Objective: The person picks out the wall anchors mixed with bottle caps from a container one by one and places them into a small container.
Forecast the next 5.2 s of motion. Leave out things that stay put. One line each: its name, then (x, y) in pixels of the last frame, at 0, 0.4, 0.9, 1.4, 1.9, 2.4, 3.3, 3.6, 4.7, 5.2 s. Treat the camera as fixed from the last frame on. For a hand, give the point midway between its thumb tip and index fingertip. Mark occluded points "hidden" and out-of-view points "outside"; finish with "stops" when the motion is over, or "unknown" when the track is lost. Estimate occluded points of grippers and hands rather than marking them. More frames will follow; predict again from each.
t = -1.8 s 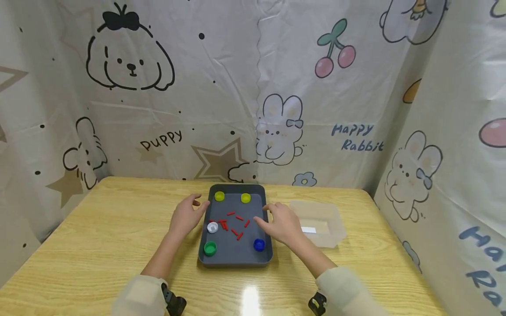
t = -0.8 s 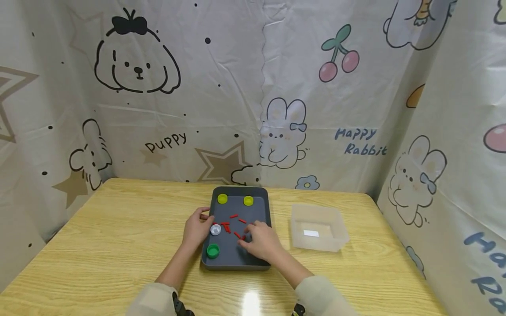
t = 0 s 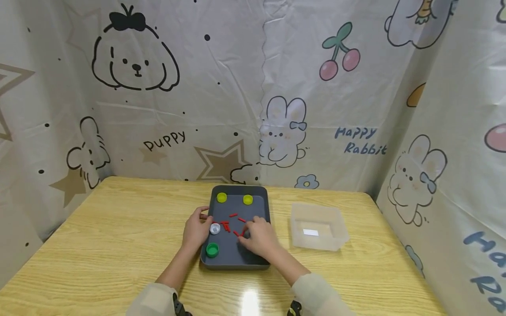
red wall anchor: (242, 235) (251, 225) (268, 212) (290, 208) (301, 212) (300, 214) hidden hidden hidden hidden
right hand: (242, 234) (250, 225) (266, 214) (287, 208) (298, 211) (296, 214) (299, 214) (298, 210) (269, 210) (254, 219)

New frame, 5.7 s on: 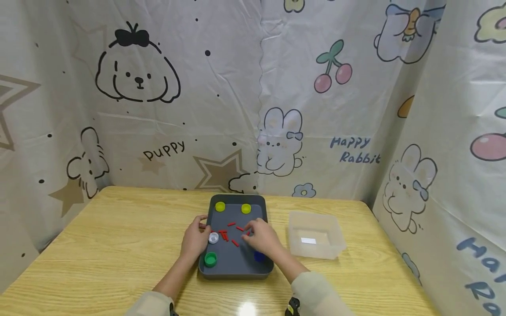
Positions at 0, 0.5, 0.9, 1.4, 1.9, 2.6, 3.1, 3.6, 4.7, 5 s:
red wall anchor: (247, 233) (246, 233) (246, 233) (245, 231) (256, 223) (284, 217) (301, 218) (306, 225) (302, 237) (302, 237)
right hand: (243, 232) (241, 232) (242, 232) (243, 232) (251, 225) (278, 217) (294, 218) (300, 226) (295, 223) (292, 219)

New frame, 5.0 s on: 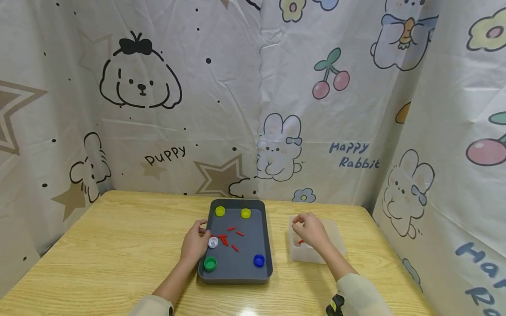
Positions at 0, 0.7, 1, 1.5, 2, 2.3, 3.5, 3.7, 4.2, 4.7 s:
right hand: (291, 223) (277, 221) (271, 223) (263, 227) (253, 232) (249, 235) (236, 245) stops

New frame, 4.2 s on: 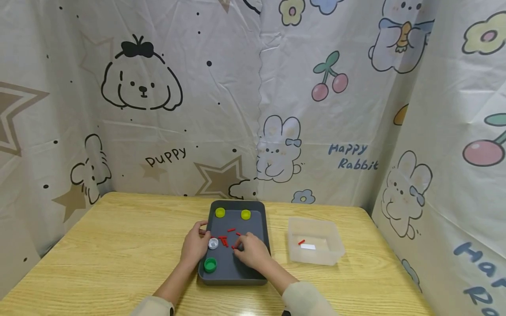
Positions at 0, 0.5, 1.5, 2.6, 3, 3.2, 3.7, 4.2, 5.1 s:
red wall anchor: (234, 248) (234, 248) (235, 244) (243, 234) (247, 231) (250, 230) (260, 225) (273, 223) (296, 227)
right hand: (236, 248) (236, 248) (238, 243) (245, 234) (249, 231) (252, 230) (262, 226) (274, 224) (297, 227)

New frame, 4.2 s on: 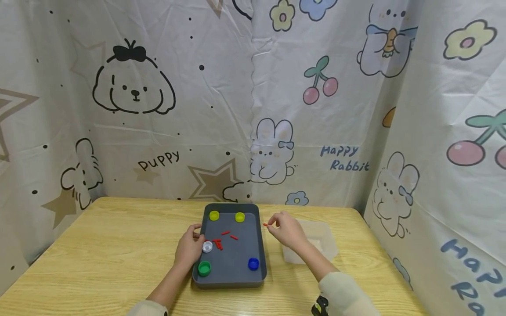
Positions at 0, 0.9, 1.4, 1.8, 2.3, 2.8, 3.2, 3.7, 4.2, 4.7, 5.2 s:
red wall anchor: (266, 225) (290, 228) (300, 230) (303, 231) (304, 232) (306, 243) stops
right hand: (268, 226) (291, 229) (301, 231) (304, 232) (305, 233) (302, 229) (295, 226) (285, 224) (275, 220) (263, 221) (249, 225)

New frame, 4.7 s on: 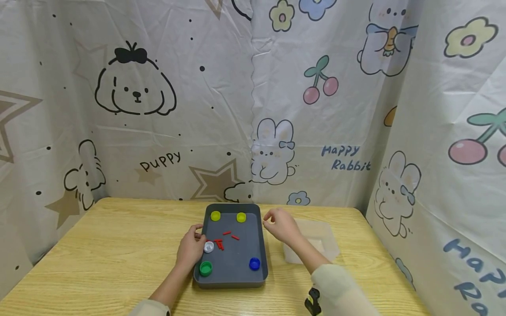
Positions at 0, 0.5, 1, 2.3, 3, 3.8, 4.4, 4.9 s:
red wall anchor: (235, 237) (235, 237) (235, 237) (235, 237) (235, 238) (236, 235) (245, 230) (258, 227)
right hand: (264, 221) (250, 225) (240, 232) (235, 236) (235, 237) (237, 234) (246, 230) (258, 227)

